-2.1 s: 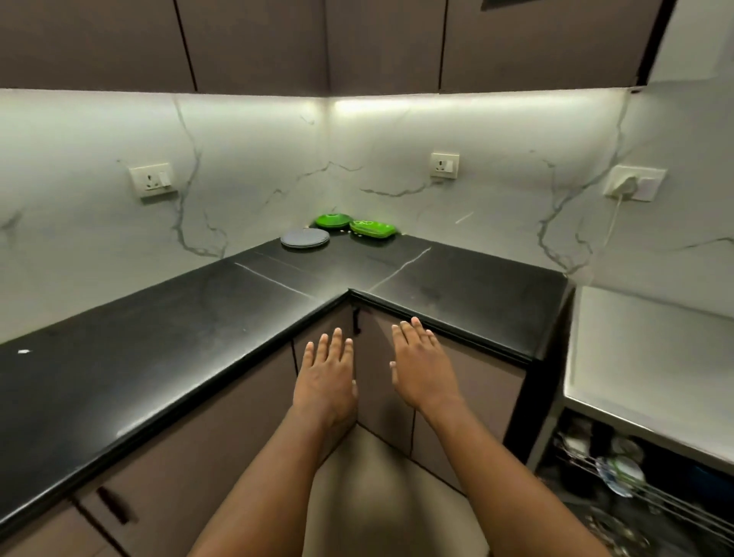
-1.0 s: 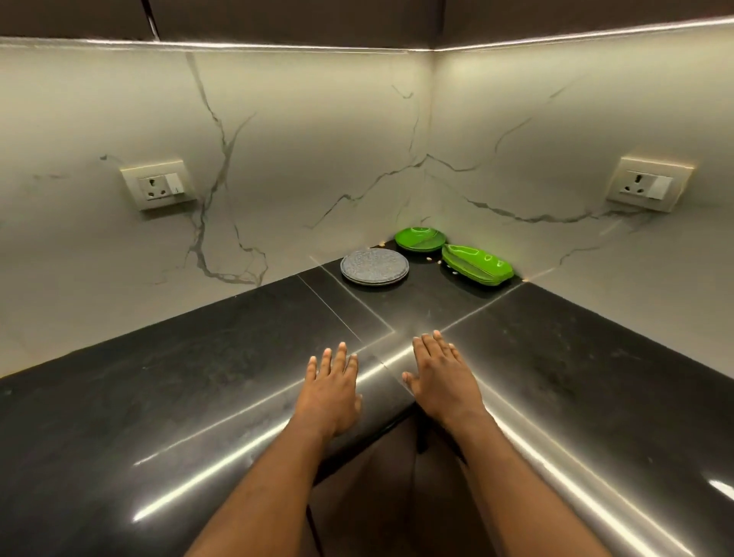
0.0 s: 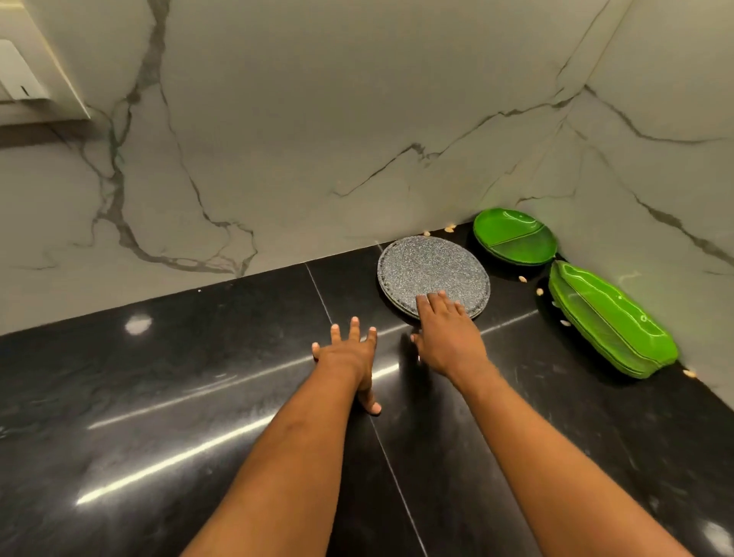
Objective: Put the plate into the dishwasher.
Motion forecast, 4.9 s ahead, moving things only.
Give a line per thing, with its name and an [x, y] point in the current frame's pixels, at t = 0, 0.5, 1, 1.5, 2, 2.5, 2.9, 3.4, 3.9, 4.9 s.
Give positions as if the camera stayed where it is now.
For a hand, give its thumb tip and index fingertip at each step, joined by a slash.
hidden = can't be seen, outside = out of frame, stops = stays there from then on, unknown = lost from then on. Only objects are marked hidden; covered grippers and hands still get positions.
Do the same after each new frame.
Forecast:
grey speckled plate: [434, 276] [436, 274] [438, 269] [434, 274] [434, 271] [454, 262] [457, 216] [515, 309] [511, 434] outside
left hand: [375, 410]/[371, 324] [374, 409]/[373, 321] [373, 409]/[372, 320] [373, 410]/[372, 321] [374, 411]/[372, 321] [373, 409]/[372, 321] [375, 410]/[373, 321] [378, 407]/[380, 323] [443, 515]/[420, 415] outside
right hand: [413, 332]/[420, 292] [429, 310]/[424, 286] [441, 291]/[432, 290] [422, 315]/[418, 308] [399, 299]/[413, 279] [426, 272]/[406, 254] [474, 245]/[469, 243] [555, 345]/[559, 314] [566, 516]/[570, 498] unknown

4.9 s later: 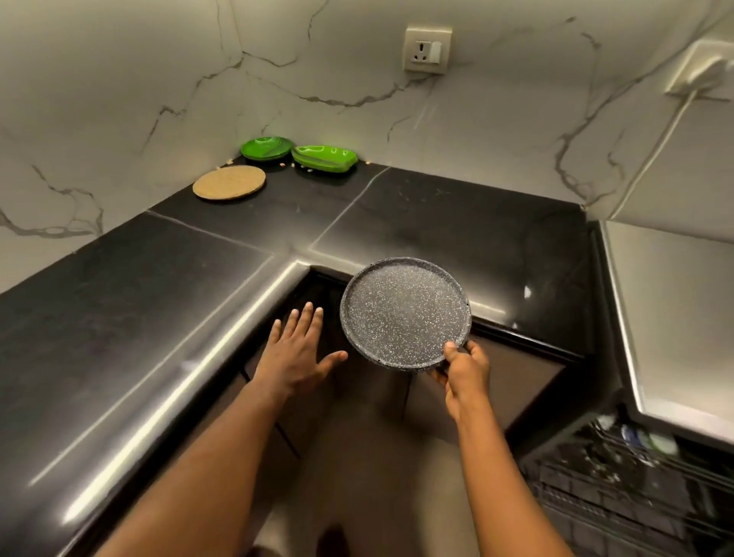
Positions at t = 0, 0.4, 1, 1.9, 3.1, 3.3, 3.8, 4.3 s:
grey speckled plate: [405, 314] [497, 436] outside outside outside outside outside outside
left hand: [341, 345]/[314, 300] [419, 477]/[386, 406] outside outside outside/[645, 554] outside outside outside
right hand: [441, 341]/[446, 331] [539, 470]/[543, 454] outside outside outside outside outside outside

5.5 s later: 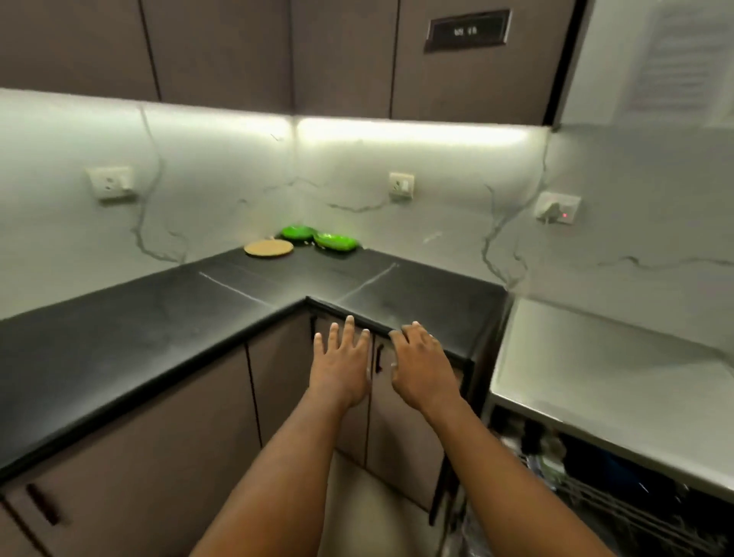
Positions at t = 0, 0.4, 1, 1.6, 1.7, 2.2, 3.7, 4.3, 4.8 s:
tan speckled plate: [268, 247] [268, 247] [268, 247] [268, 247] [268, 247] [268, 247] [273, 222] [304, 245] [310, 258]
left hand: [369, 368]/[368, 325] [269, 300]/[273, 271] [261, 272]/[265, 247] [255, 265]/[247, 247] [256, 268]/[247, 251] [259, 273]/[248, 256] [261, 275]/[253, 259] [280, 259]/[269, 246] [283, 254]/[271, 244]
right hand: [398, 367]/[396, 335] [303, 285]/[304, 260] [292, 257]/[291, 241] [273, 247]/[269, 235] [271, 248]/[267, 236] [269, 252]/[264, 243] [282, 217]/[281, 217] [321, 248]/[318, 247] [326, 262]/[324, 261]

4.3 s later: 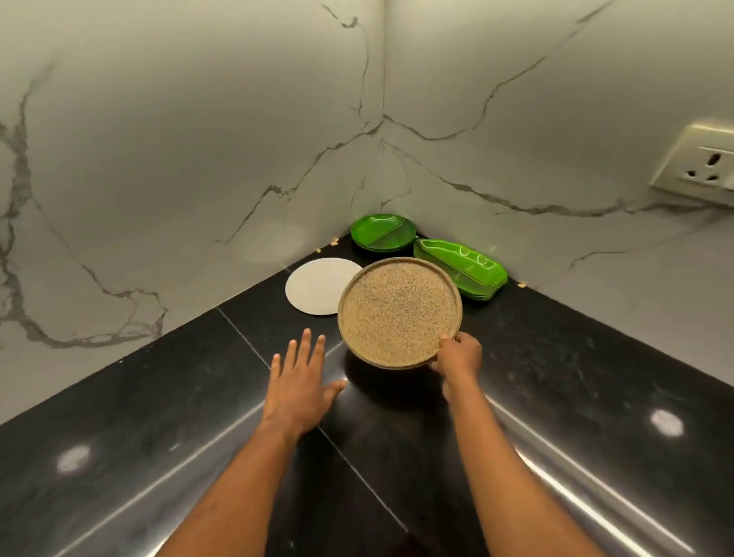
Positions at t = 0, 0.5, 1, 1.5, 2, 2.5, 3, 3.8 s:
tan speckled plate: [399, 312] [416, 382] outside outside hidden hidden hidden hidden
left hand: [343, 375]/[318, 330] [348, 456]/[315, 388] outside outside unknown
right hand: [442, 334]/[435, 336] [468, 430]/[461, 419] outside unknown

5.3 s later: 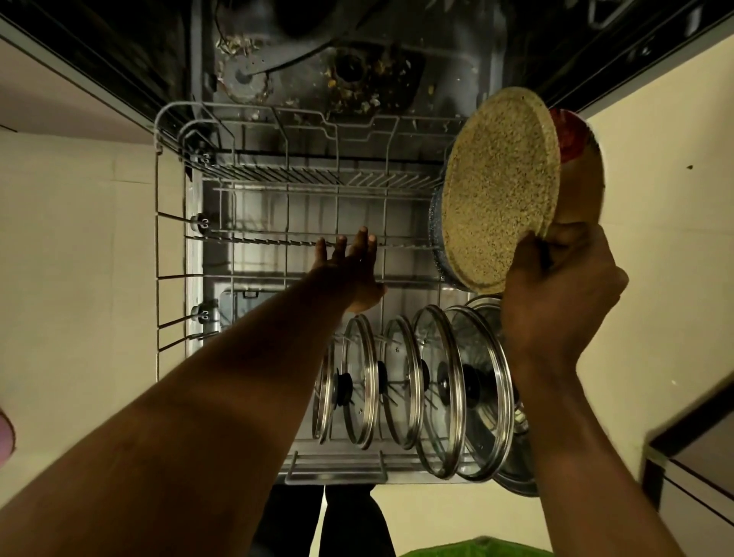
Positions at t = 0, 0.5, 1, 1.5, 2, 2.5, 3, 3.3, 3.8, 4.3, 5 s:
tan speckled plate: [500, 189] [475, 198] [474, 205] [475, 215] [475, 215] [475, 215] hidden hidden hidden hidden hidden
left hand: [385, 284]/[373, 232] [384, 284]/[373, 231] [385, 280]/[372, 231] [372, 299]/[359, 253] [262, 504]/[224, 373] unknown
right hand: [538, 233]/[550, 235] [522, 202]/[534, 194] [503, 215]/[528, 218] [441, 277]/[439, 274] outside/[248, 441] unknown

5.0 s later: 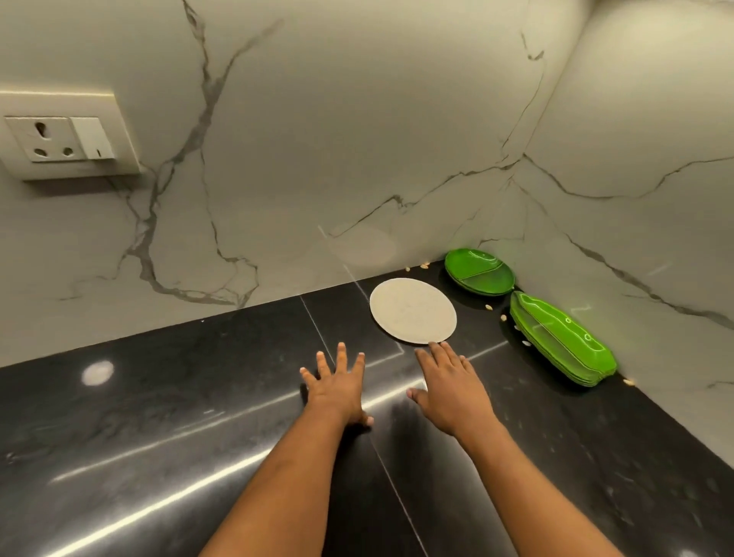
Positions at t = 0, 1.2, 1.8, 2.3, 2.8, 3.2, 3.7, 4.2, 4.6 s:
off-white plate: [413, 310] [415, 300] [480, 340] [508, 396] [516, 524] outside hidden hidden hidden
left hand: [372, 424]/[359, 351] [370, 408]/[363, 334] [384, 394]/[379, 335] [445, 441]/[424, 380] outside/[404, 483] outside unknown
right hand: [408, 386]/[418, 342] [388, 324]/[370, 296] [512, 361]/[511, 340] [547, 445]/[579, 430] outside outside unknown

